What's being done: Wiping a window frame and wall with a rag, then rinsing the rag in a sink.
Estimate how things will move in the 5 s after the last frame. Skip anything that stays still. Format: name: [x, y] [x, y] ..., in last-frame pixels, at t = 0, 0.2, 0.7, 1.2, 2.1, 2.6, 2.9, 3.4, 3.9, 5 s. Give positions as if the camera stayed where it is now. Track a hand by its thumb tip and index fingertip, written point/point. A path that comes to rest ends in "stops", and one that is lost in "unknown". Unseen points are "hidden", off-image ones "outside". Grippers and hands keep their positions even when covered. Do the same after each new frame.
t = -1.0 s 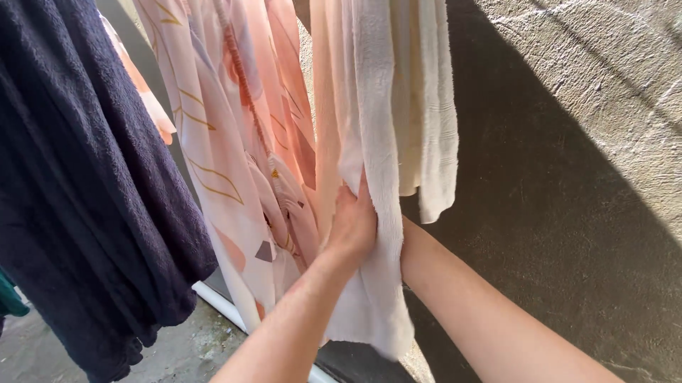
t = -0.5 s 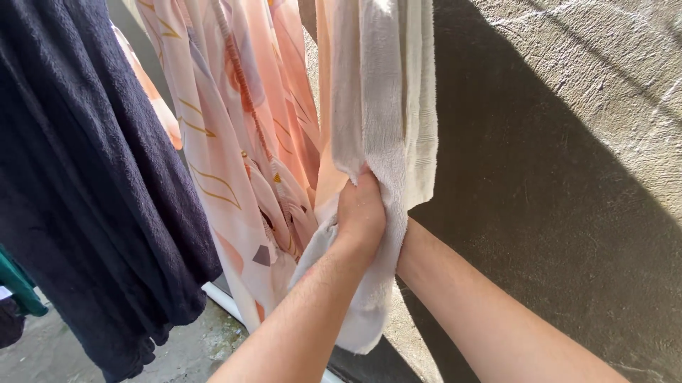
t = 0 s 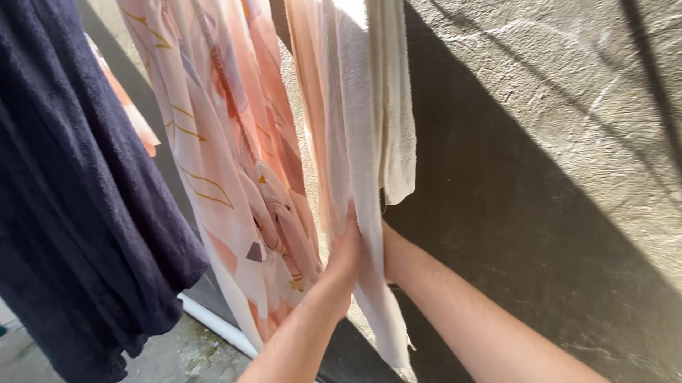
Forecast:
white towel: [360, 165] [357, 162] [367, 151] [379, 162] hidden hidden hidden hidden hidden hidden
left hand: [349, 202]/[356, 221] [367, 222]/[366, 237] [388, 216]/[394, 225] [297, 251]/[293, 257] unknown
right hand: [359, 202]/[336, 225] [369, 219]/[350, 229] [386, 220]/[376, 222] [370, 259]/[375, 273] unknown

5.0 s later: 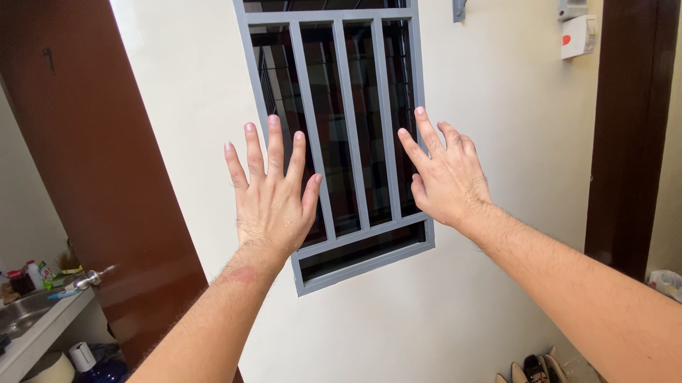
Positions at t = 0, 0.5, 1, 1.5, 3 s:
left hand: [317, 176]/[300, 135] [337, 173]/[319, 126] [345, 176]/[329, 128] [336, 159]/[321, 122] [325, 149]/[313, 124]
right hand: [423, 176]/[405, 130] [447, 173]/[420, 128] [426, 181]/[404, 131] [431, 166]/[413, 127] [402, 147]/[389, 114]

